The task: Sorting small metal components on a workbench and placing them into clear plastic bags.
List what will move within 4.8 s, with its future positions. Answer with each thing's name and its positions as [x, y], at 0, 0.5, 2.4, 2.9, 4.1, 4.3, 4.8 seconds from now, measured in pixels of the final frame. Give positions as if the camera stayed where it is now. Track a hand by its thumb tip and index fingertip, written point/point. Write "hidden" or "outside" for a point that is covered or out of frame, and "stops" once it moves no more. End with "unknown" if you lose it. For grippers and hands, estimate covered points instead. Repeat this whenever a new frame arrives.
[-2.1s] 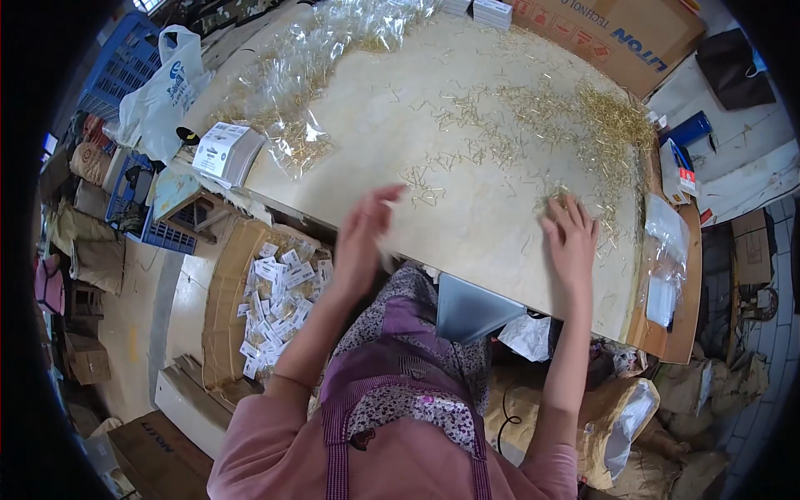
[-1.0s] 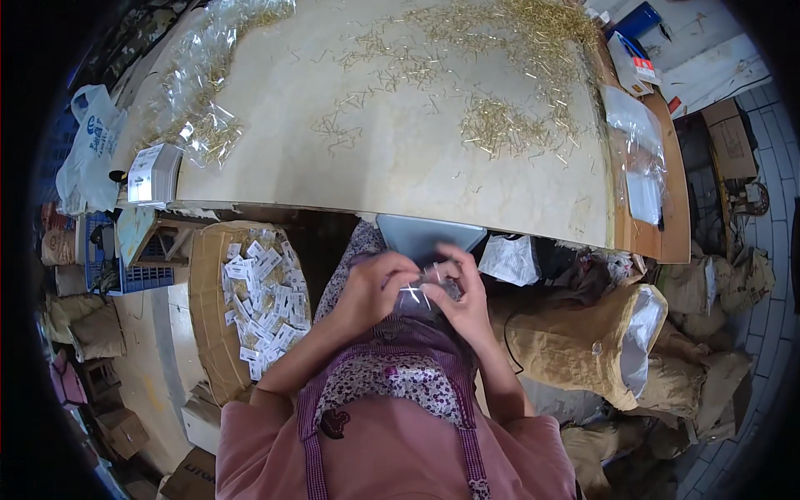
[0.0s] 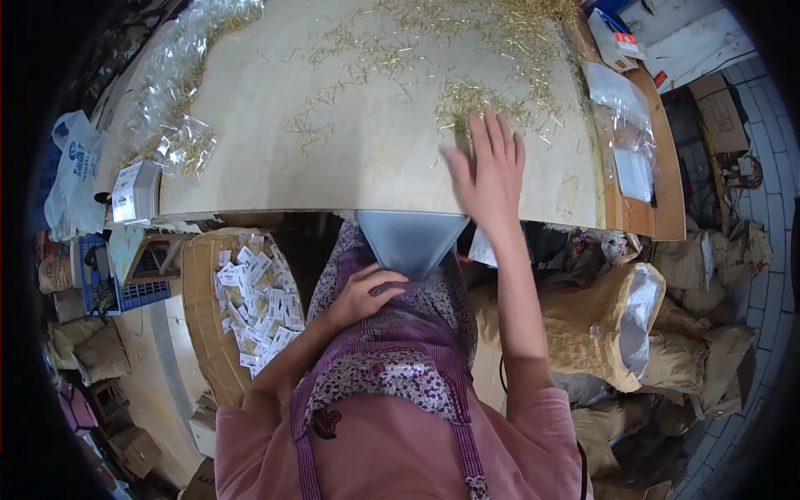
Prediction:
small clear plastic bag: [410, 297] [414, 290] [416, 296] [407, 309] [395, 248] [394, 252] [197, 145]
bunch of brass pins: [472, 112] [429, 167] [415, 288] hidden hidden hidden hidden
left hand: [399, 291]/[402, 278] [401, 285]/[400, 278] [401, 293]/[402, 288] [400, 303]/[402, 300] [398, 266]/[392, 228] [396, 263]/[393, 227] [234, 157]/[223, 153]
right hand: [453, 155]/[466, 129] [443, 178]/[443, 141] [424, 261]/[419, 237] [417, 304]/[414, 293] [430, 245]/[427, 241] [431, 247]/[429, 245] [614, 172]/[624, 166]

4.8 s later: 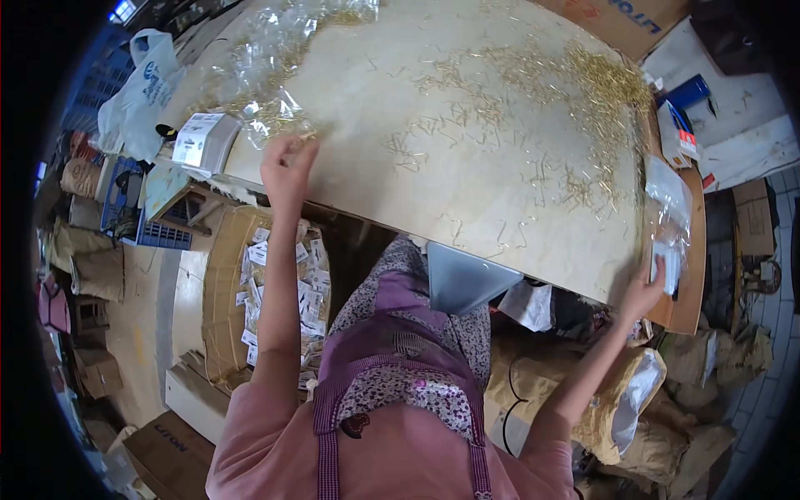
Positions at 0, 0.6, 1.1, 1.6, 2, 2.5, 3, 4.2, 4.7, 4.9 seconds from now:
small clear plastic bag: [666, 265] [665, 268] [452, 329] [442, 351] [439, 325] [446, 324] [447, 323] [450, 334] [439, 332] [436, 334]
bunch of brass pins: hidden hidden hidden [583, 189] [583, 189] [583, 185] [510, 186] [459, 328] hidden hidden
left hand: [317, 147]/[306, 139] [321, 140]/[283, 117] [452, 316]/[453, 306] [439, 336]/[429, 336] [428, 320]/[423, 311] [433, 310]/[436, 306] [438, 311]/[437, 307] [434, 331]/[436, 327] [433, 321]/[435, 319] [433, 320]/[434, 318]
right hand: [648, 260]/[658, 257] [667, 285]/[666, 278] [473, 312]/[473, 311] [460, 337]/[461, 333] [457, 317]/[467, 313] [552, 178]/[584, 159] [491, 189]/[510, 156] [497, 286]/[505, 269] [450, 335]/[457, 317] [449, 332]/[451, 316]

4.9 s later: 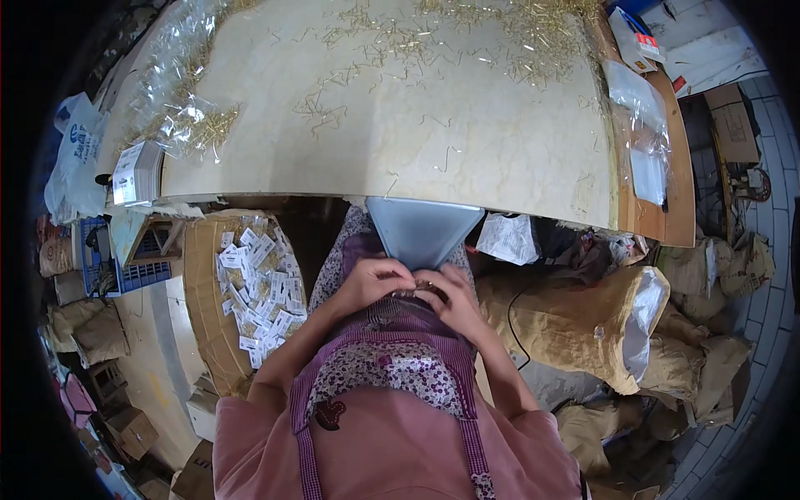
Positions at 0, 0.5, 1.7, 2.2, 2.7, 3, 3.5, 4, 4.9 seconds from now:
small clear plastic bag: [414, 295] [411, 305] [210, 118] stops
small clear plastic bag: hidden hidden [431, 279] [424, 292] [419, 299] [415, 308] [407, 306] [413, 311] [422, 285]
bunch of brass pins: hidden hidden [395, 49] [395, 49] [395, 49] [395, 49] [395, 49] [395, 49] [413, 50]
left hand: [406, 281]/[407, 279] [404, 301]/[406, 297] [427, 269]/[434, 246] [405, 280]/[414, 262] [405, 276]/[406, 274] [407, 277]/[407, 281] [411, 282]/[406, 280] [409, 286]/[406, 294] [408, 281]/[411, 272]
right hand: [426, 291]/[423, 273] [424, 302]/[414, 286] [441, 262]/[435, 260] [440, 260]/[437, 252] [430, 279]/[428, 279] [437, 288]/[431, 286] [423, 294]/[417, 287] [438, 291]/[443, 306] [392, 76]/[426, 25]

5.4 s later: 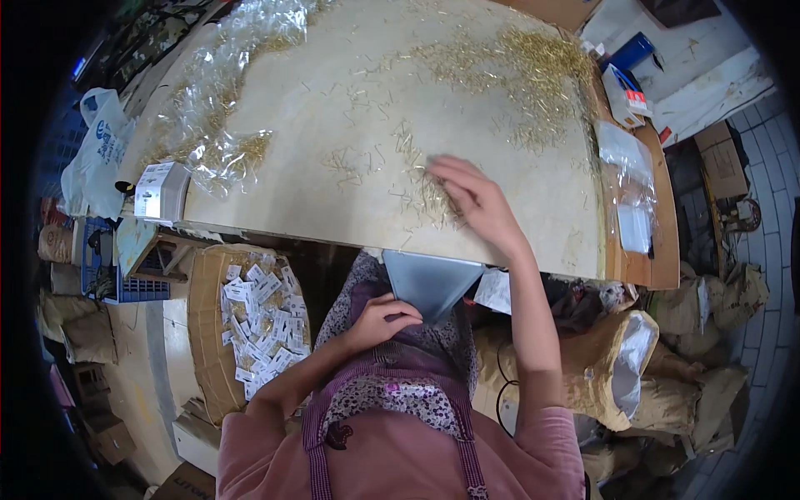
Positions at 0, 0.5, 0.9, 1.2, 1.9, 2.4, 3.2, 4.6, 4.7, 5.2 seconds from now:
small clear plastic bag: [426, 331] [418, 335] [423, 334] [429, 338] [417, 340] [413, 344] [254, 157] [250, 152] stops
small clear plastic bag: hidden hidden hidden hidden hidden hidden [636, 230] [632, 220] [634, 224] [452, 307]
bunch of brass pins: [431, 197] [429, 247] [434, 285] [432, 324] hidden hidden hidden hidden hidden hidden
bunch of brass pins: hidden hidden hidden hidden hidden hidden [531, 118] [514, 147] stops
left hand: [415, 322]/[416, 316] [414, 324]/[415, 318] [407, 325]/[410, 322] [409, 325]/[412, 322] [409, 328]/[412, 326] [408, 333]/[412, 332] [253, 160]/[252, 159] [369, 260]/[369, 249] [380, 267]/[381, 254] [446, 306]/[440, 268]
right hand: [442, 195]/[430, 175] [406, 255]/[435, 217] [411, 275]/[457, 228] [457, 282]/[458, 254] [434, 335]/[434, 322] [430, 340]/[427, 324] [515, 132]/[531, 115] [646, 228]/[645, 234] [651, 228]/[653, 233] [471, 303]/[473, 306]

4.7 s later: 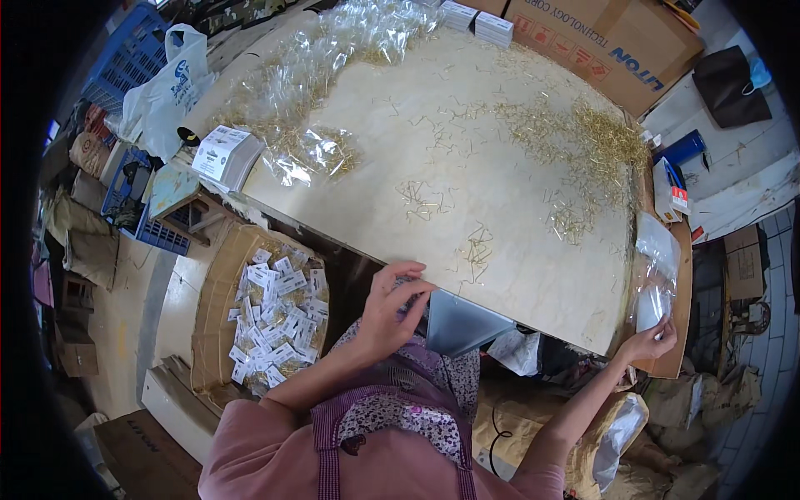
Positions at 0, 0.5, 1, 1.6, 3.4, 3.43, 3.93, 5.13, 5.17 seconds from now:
small clear plastic bag: [651, 310] [490, 350] [443, 378] [435, 386] [443, 366] [443, 368] [440, 375] stops
bunch of brass pins: [569, 222] [569, 222] [569, 222] [569, 222] [527, 254] [524, 258] [476, 295] hidden hidden
left hand: [423, 298]/[429, 287] [476, 349]/[482, 314] [444, 361]/[445, 357] [436, 360]/[434, 364] [429, 355]/[432, 351] [430, 356]/[432, 352] [429, 365]/[430, 361] [417, 376]/[421, 373] [418, 369]/[423, 366]
right hand: [665, 317]/[665, 322] [498, 352]/[500, 354] [467, 358]/[464, 362] [453, 372]/[449, 373] [526, 246]/[531, 224] [522, 247]/[529, 224] [455, 293]/[468, 270] [442, 379]/[435, 370] [445, 370]/[440, 362]

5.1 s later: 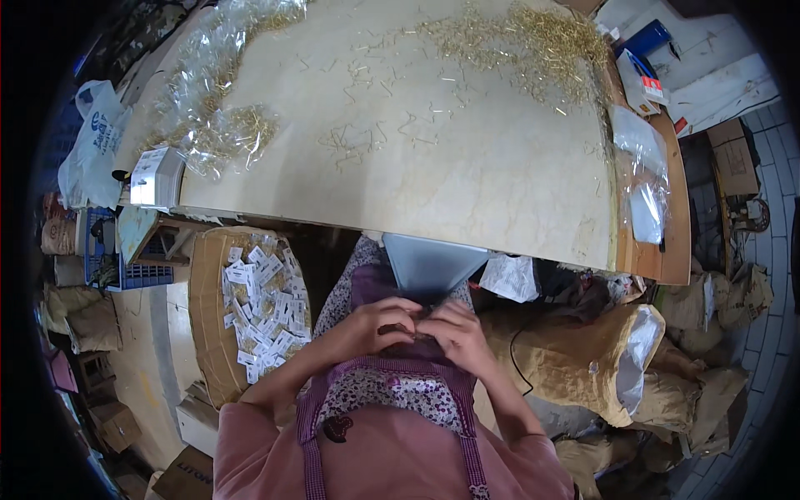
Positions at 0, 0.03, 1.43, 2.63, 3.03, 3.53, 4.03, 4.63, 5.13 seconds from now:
small clear plastic bag: [416, 332] [415, 327] [259, 137] stops
small clear plastic bag: hidden hidden [647, 214] [412, 327] [420, 317] [426, 318] [430, 325] [427, 314] [430, 314]
bunch of brass pins: hidden hidden [480, 124] [480, 124] [480, 124] [466, 164] [438, 222] [428, 307] hidden
left hand: [403, 333]/[406, 329] [401, 327]/[404, 322] [360, 239]/[355, 216] [399, 322]/[387, 317] [405, 313]/[409, 307] [414, 310]/[415, 303] [416, 318]/[417, 309] [412, 314]/[412, 310] [412, 318]/[413, 316]
right hand: [431, 330]/[421, 322] [431, 321]/[421, 313] [623, 234]/[614, 233] [425, 322]/[434, 320] [470, 222]/[486, 200] [462, 194]/[471, 157] [408, 220]/[425, 187] [448, 302]/[456, 288] [434, 316]/[436, 303]

